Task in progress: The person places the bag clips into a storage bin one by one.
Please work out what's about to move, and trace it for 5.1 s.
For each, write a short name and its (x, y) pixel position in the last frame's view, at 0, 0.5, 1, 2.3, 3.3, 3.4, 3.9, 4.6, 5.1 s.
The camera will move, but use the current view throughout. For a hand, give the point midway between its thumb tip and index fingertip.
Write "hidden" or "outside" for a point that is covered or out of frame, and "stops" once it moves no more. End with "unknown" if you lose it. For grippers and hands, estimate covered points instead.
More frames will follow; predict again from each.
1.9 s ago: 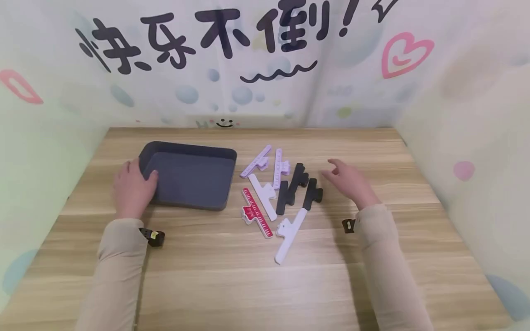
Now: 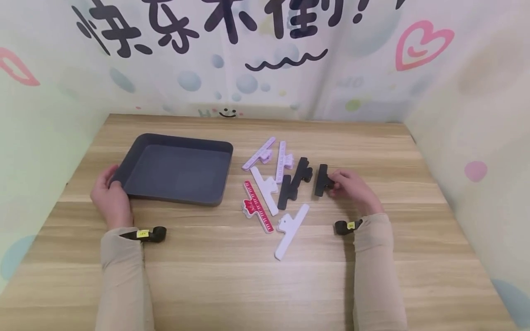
dark gray rectangular tray: (175, 169) (178, 170) (177, 171) (180, 176) (182, 178) (181, 178) (188, 180) stops
black bag clip: (323, 181) (309, 170) (281, 160) (255, 165) (236, 162) (234, 161) (223, 163) (202, 162) (183, 164)
left hand: (116, 174) (117, 172) (117, 174) (120, 176) (118, 169) (119, 170) (130, 172) stops
right hand: (329, 179) (315, 168) (287, 157) (263, 162) (243, 161) (240, 160) (228, 162) (210, 163) (191, 164)

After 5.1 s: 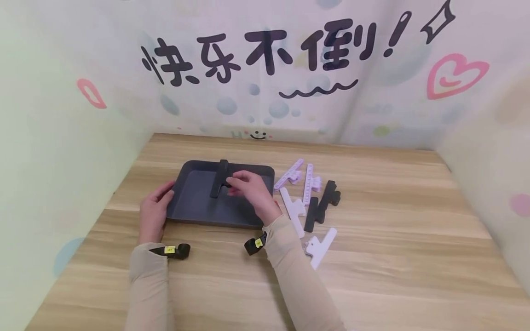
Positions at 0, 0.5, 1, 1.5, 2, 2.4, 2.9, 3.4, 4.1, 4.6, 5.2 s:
black bag clip: (221, 179) (210, 187) (214, 198) (214, 202) (213, 207) stops
right hand: (227, 179) (217, 185) (216, 196) (218, 199) (218, 200) (216, 199) (214, 196) (221, 190) (261, 182) (292, 179) (312, 176)

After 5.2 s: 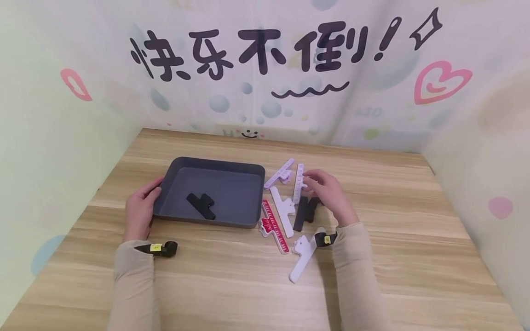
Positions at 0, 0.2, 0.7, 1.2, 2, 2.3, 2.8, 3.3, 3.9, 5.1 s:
black bag clip: (315, 200) (315, 200) (315, 200) (320, 194) (317, 193) (318, 192) (320, 192) (322, 191) (318, 185) (290, 176)
right hand: (303, 176) (310, 176) (321, 180) (325, 185) (323, 194) (324, 192) (326, 191) (328, 185) (324, 177) (295, 169)

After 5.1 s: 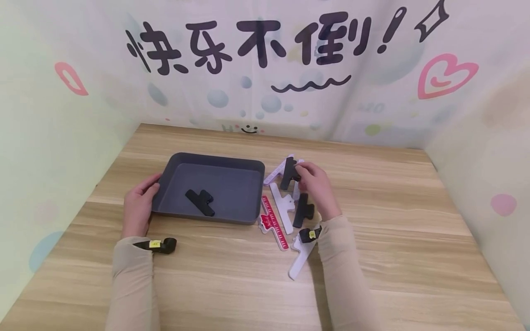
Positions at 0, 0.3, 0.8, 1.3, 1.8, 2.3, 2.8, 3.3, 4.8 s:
black bag clip: (290, 173) (284, 171) (275, 169) (263, 169) (256, 173) (238, 183) (230, 187) (229, 189) (232, 201)
right hand: (296, 165) (290, 164) (281, 163) (269, 163) (261, 166) (243, 174) (235, 182) (234, 185) (232, 192)

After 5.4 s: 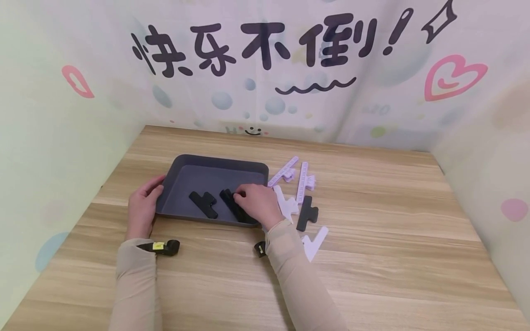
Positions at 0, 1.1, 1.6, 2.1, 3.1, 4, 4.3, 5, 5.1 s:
right hand: (235, 196) (235, 198) (232, 187) (246, 189) (289, 220) (301, 231) (302, 234) (305, 242) (305, 242)

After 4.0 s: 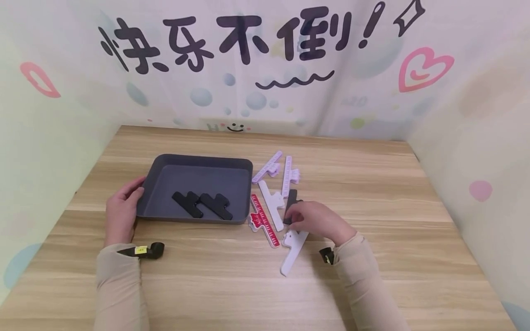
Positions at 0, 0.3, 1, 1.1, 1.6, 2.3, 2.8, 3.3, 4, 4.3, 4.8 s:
long white bag clip: (294, 247) (294, 247) (290, 245) (290, 245) (290, 240) (271, 223) (254, 204) (247, 190) (230, 183) (221, 183) (202, 182)
right hand: (286, 225) (287, 228) (290, 236) (290, 235) (288, 232) (272, 212) (254, 192) (248, 179) (233, 173) (223, 173) (204, 175)

